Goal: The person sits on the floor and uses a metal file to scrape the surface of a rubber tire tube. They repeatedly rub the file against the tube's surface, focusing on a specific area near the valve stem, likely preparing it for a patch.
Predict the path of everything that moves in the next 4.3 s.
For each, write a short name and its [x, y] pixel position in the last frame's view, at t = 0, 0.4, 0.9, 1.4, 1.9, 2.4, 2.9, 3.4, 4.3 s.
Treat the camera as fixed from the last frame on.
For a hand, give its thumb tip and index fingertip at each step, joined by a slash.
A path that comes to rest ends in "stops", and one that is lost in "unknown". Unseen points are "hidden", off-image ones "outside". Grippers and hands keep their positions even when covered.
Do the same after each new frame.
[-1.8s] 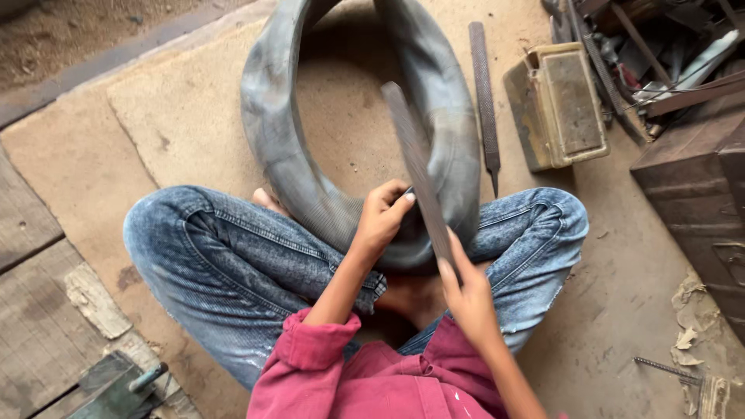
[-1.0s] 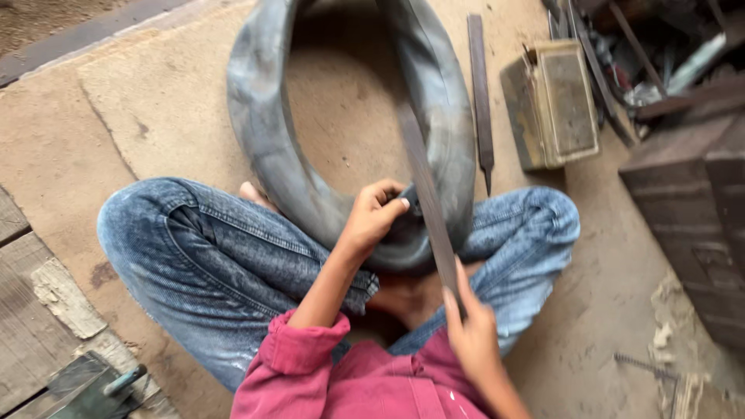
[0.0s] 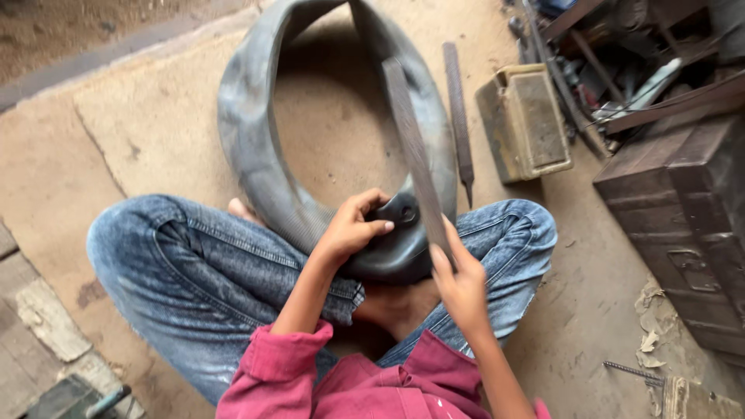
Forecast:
long metal file: [417, 161] [421, 238] [390, 167] [433, 167] [424, 250] [386, 169] [377, 134] [433, 218] [498, 53]
grey rubber inner tube: [305, 221] [304, 221] [302, 222] [306, 219] [305, 218] [298, 213] [301, 219] [305, 215] [293, 238]
left hand: [391, 226]/[396, 209] [388, 225]/[392, 208] [386, 223]/[389, 205] [389, 224]/[392, 206] [388, 223]/[390, 211] [381, 212]/[382, 208] [383, 212]/[385, 208] [389, 208]/[390, 206] [373, 224]/[374, 221]
right hand: [434, 256]/[443, 223] [437, 310]/[448, 275] [421, 248]/[424, 217] [450, 265]/[455, 232] [445, 331]/[451, 297] [418, 264]/[426, 230] [413, 226]/[419, 194] [453, 313]/[457, 280] [503, 128]/[490, 104]

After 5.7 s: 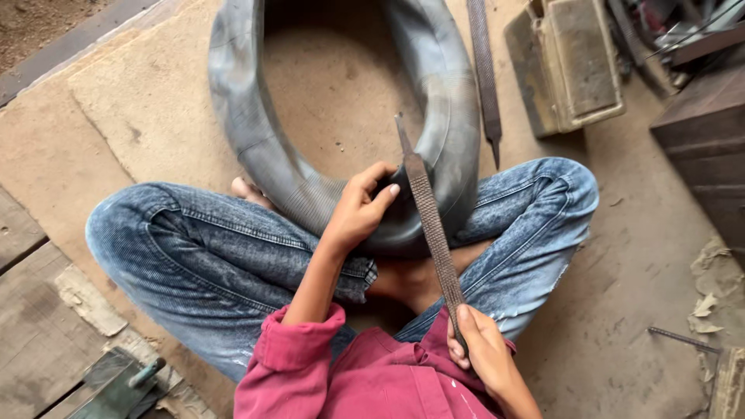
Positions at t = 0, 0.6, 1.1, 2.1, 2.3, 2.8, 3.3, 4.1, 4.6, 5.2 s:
long metal file: [431, 230] [440, 222] [437, 221] [407, 124] [436, 196] [413, 109] [452, 221] [421, 145] [471, 248] outside
grey rubber inner tube: [309, 198] [314, 200] [319, 200] [321, 199] [315, 202] [322, 199] [321, 194] [335, 197] [331, 197] [317, 192]
left hand: [397, 188]/[403, 177] [407, 193]/[403, 179] [406, 193]/[402, 178] [407, 190]/[405, 176] [406, 189]/[405, 175] [408, 188]/[400, 174] [410, 187]/[407, 172] [417, 195]/[410, 175] [423, 196]/[412, 178] [415, 192]/[404, 179]
right hand: [462, 303]/[451, 329] [466, 296]/[453, 307] [466, 294]/[459, 316] [440, 206]/[438, 220] [463, 281]/[459, 289] [436, 177]/[435, 193] [479, 308]/[470, 311] [447, 222]/[437, 242] [483, 324]/[473, 334] [475, 131]/[471, 133]

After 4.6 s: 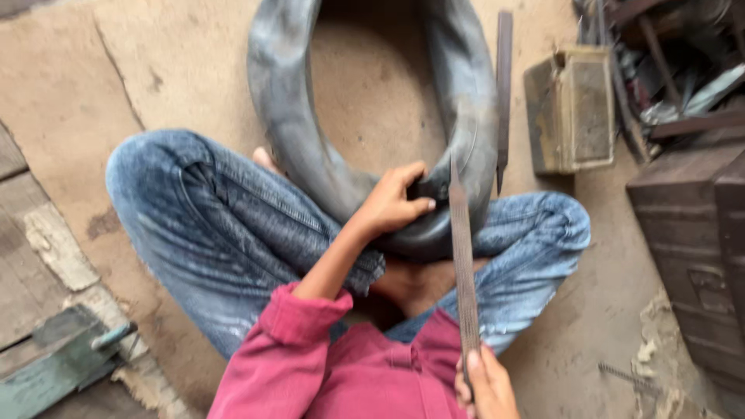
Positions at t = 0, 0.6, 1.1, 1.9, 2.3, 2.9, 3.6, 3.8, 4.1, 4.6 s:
long metal file: [463, 262] [533, 18] [461, 138] [422, 143] [438, 190] [434, 191] [438, 144] [435, 147] [436, 190] [441, 233]
right hand: [465, 335]/[454, 343] [495, 153]/[488, 155] [469, 201]/[466, 197] [438, 209]/[448, 178] [444, 272]/[456, 238] [437, 271]/[451, 237] [445, 220]/[452, 193] [455, 205]/[455, 183] [442, 268]/[453, 238] [448, 293]/[459, 257]

